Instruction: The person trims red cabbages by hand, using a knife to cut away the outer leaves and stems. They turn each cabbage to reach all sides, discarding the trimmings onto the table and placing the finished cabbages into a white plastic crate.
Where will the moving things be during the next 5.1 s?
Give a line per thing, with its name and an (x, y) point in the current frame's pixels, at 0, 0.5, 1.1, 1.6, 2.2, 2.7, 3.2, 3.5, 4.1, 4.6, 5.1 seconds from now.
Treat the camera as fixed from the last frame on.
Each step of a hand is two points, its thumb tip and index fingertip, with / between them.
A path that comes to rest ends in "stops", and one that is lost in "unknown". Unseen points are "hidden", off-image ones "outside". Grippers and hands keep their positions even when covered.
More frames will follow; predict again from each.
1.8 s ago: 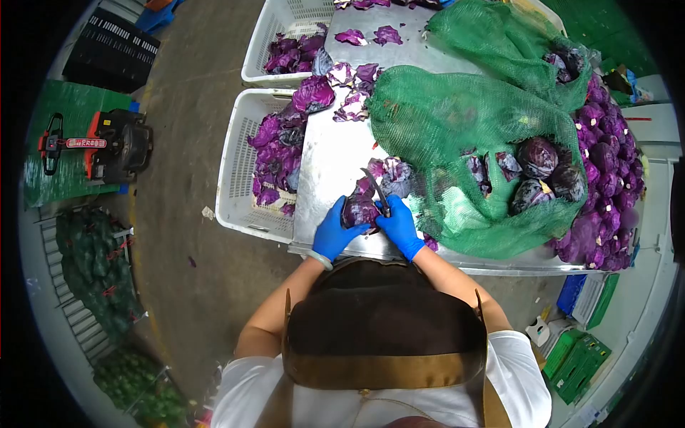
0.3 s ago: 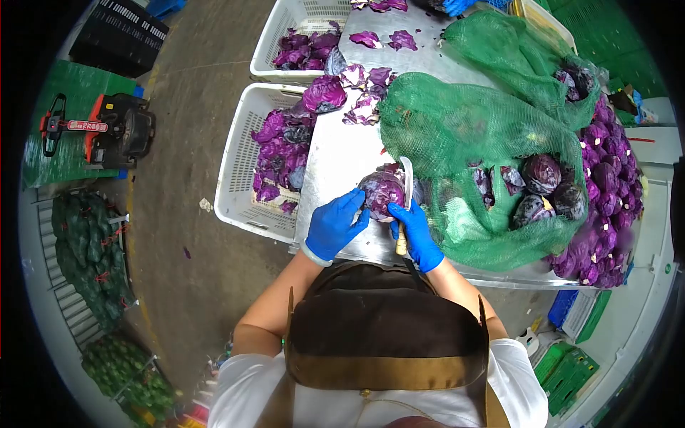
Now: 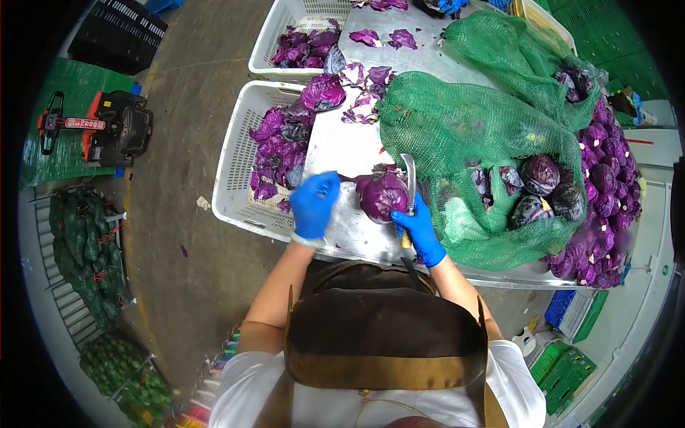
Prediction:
curved knife: (411, 190) (409, 188) (401, 192) (385, 189) (365, 176) (356, 170) (383, 162) (375, 190) (368, 190) (365, 205) (380, 192)
small red cabbage: (383, 197) (380, 197) (373, 212) (346, 197) (354, 188) (352, 185) (350, 208) (352, 206) (353, 208) (346, 224) (340, 211)
left hand: (336, 184)/(335, 175) (358, 203)/(354, 182) (337, 193)/(337, 182) (357, 213)/(329, 178) (362, 204)/(339, 167) (363, 199)/(340, 166) (353, 227)/(341, 190) (351, 224)/(337, 192) (346, 220)/(338, 200) (331, 214)/(323, 207) (324, 205)/(339, 203)
right hand: (390, 215)/(397, 191) (386, 220)/(395, 184) (384, 225)/(386, 192) (378, 205)/(382, 187) (378, 194)/(369, 174) (374, 187)/(364, 164) (373, 170)/(380, 167) (365, 198)/(375, 179) (357, 214)/(365, 194) (360, 231)/(357, 205) (371, 208)/(373, 193)

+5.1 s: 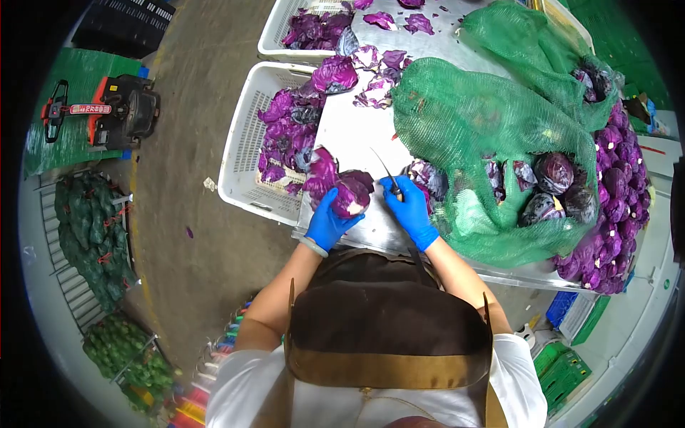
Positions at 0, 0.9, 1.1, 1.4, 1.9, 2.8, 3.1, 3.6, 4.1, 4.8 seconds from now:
curved knife: (391, 180) (358, 185) (357, 183) (350, 169) (379, 169) (350, 182) (371, 183) (390, 176) (394, 173) (379, 155)
small red cabbage: (349, 198) (347, 186) (347, 186) (348, 183) (348, 198) (343, 200) (340, 208) (338, 192) (352, 197) (350, 174)
left hand: (333, 192)/(348, 189) (363, 201)/(338, 172) (364, 198)/(340, 171) (365, 195)/(342, 168) (353, 217)/(337, 172) (345, 216)/(334, 173) (342, 222)/(324, 186) (346, 207)/(325, 168) (359, 215)/(341, 166) (318, 176)/(358, 172)
right hand: (381, 197)/(384, 181) (373, 202)/(366, 179) (374, 200)/(365, 177) (370, 187)/(360, 164) (373, 174)/(382, 167) (360, 193)/(365, 180) (357, 189)/(361, 175) (372, 187)/(382, 171) (385, 176)/(391, 174) (368, 191)/(368, 150)

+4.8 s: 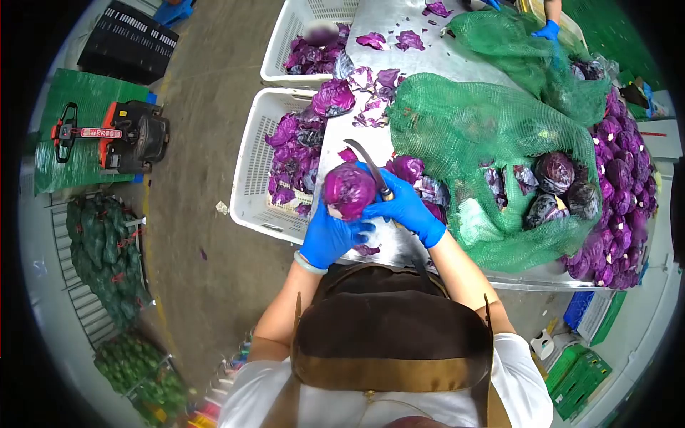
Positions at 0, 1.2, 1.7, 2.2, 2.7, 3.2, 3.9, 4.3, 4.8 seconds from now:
curved knife: (375, 171) (386, 180) (385, 190) (384, 197) (495, 200) (601, 210) (599, 222) (598, 247) (554, 217)
small red cabbage: (349, 190) (357, 195) (335, 196) (285, 184) (287, 181) hidden hidden hidden hidden
green mesh sack: (484, 166) (484, 166) (484, 166) (484, 166) (484, 166) (494, 164) (494, 148) (496, 151) (481, 155)
pile of purple cabbage leaves: hidden hidden (373, 182) (373, 182) (386, 184) (313, 137) (293, 167) stops
left hand: (321, 195)/(358, 188) (337, 193)/(349, 181) (355, 209)/(315, 173) (301, 190)/(270, 174) (417, 228)/(428, 202) (337, 162)/(331, 136) (415, 177)/(426, 160) (409, 164)/(424, 151) (410, 164)/(411, 149)
right hand: (366, 206)/(364, 168) (366, 221)/(371, 174) (387, 201)/(381, 182) (391, 211)/(387, 189) (476, 212)/(480, 198) (586, 216)/(604, 218) (587, 222)/(586, 225) (578, 251)/(576, 253) (547, 238)/(563, 223)

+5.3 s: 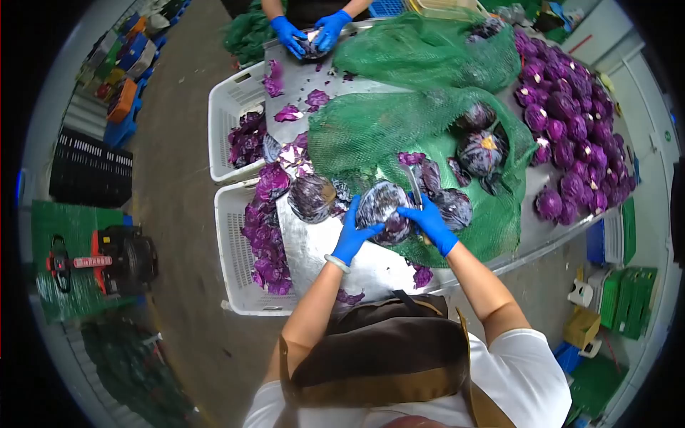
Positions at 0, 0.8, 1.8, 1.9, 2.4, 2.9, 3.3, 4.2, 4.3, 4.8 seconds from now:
curved knife: (415, 190) (349, 247) (343, 253) (345, 255) hidden hidden hidden (308, 246) (302, 243) (267, 254)
large red cabbage: (384, 212) (315, 269) (312, 252) (311, 251) (307, 250) (296, 248) (287, 241) (281, 271) (281, 275) (290, 284)
left hand: (381, 226)/(355, 196) (340, 287)/(292, 263) (329, 274)/(291, 241) (328, 273)/(292, 240) (316, 265)/(288, 232) (320, 264)/(288, 232) (299, 256)/(276, 218) (294, 272)/(263, 274) (282, 272)/(259, 280) (296, 293)/(264, 281)
right hand: (399, 209)/(404, 194) (359, 269)/(353, 246) (352, 262)/(350, 257) (358, 264)/(356, 259) (350, 260)/(348, 255) (336, 254)/(334, 249) (333, 251)/(331, 247) (317, 256)/(312, 244) (310, 247)/(308, 240) (280, 256)/(277, 249)

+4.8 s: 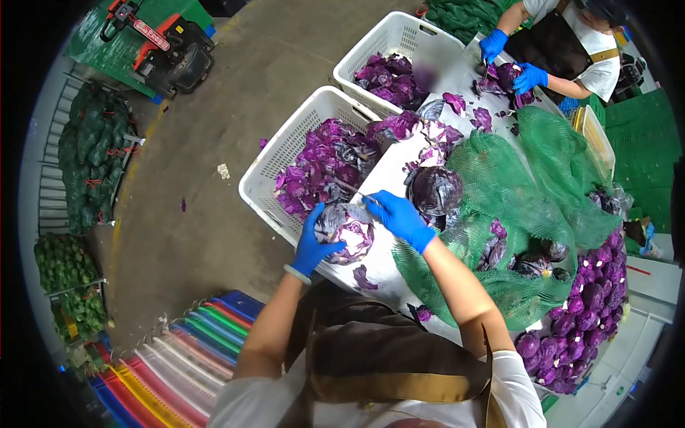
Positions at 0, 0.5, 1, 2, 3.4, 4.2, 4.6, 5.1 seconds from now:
curved knife: (358, 193) (398, 257) (412, 252) (418, 257) (383, 221) (391, 217) (384, 237) (388, 223)
large red cabbage: (345, 232) (367, 221) (370, 222) (374, 230) (364, 236) (354, 246) (363, 249) (368, 244)
left hand: (343, 244)/(322, 206) (363, 217)/(361, 185) (369, 211)/(362, 175) (368, 236)/(386, 196) (370, 240)/(351, 203) (347, 256)/(336, 215) (372, 260)/(344, 228) (380, 247)/(345, 222)
right hand: (370, 207)/(368, 197) (404, 270)/(404, 258) (415, 263)/(418, 257) (427, 268)/(427, 259) (388, 240)/(386, 215) (391, 230)/(394, 219) (390, 258)/(392, 240) (396, 232)/(395, 220)

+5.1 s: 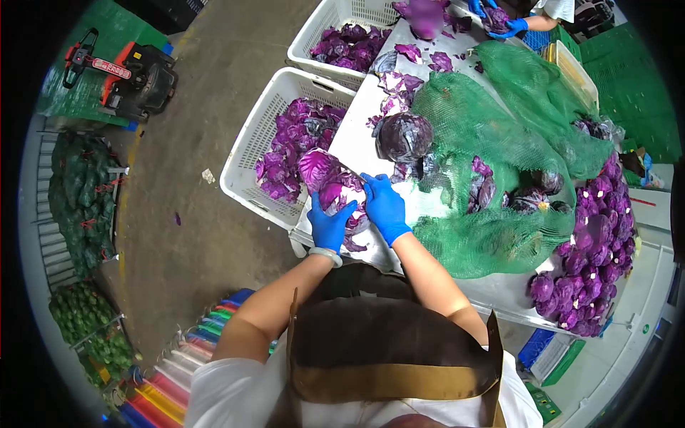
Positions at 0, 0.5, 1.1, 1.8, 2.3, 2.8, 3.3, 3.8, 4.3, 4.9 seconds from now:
curved knife: (358, 178) (378, 175) (374, 193) (372, 158) (374, 181) (393, 173) (399, 186) (358, 185) (354, 175) (390, 169)
large red cabbage: (342, 203) (340, 214) (357, 205) (336, 201) (352, 194) (367, 192) (334, 206) (338, 201) stops
left hand: (353, 203)/(316, 187) (339, 226)/(317, 205) (365, 228)/(343, 177) (338, 216)/(309, 194) (361, 210)/(343, 160) (376, 218)/(357, 179) (335, 235)/(326, 192) (353, 211)/(312, 190) unknown
right hand: (367, 184)/(364, 174) (376, 179)/(385, 179) (381, 211)/(382, 196) (376, 176)/(382, 163) (379, 197)/(380, 183) (392, 182)/(393, 181) (395, 200)/(405, 193) (370, 206)/(364, 188) (364, 196)/(357, 173) (382, 186)/(399, 176)

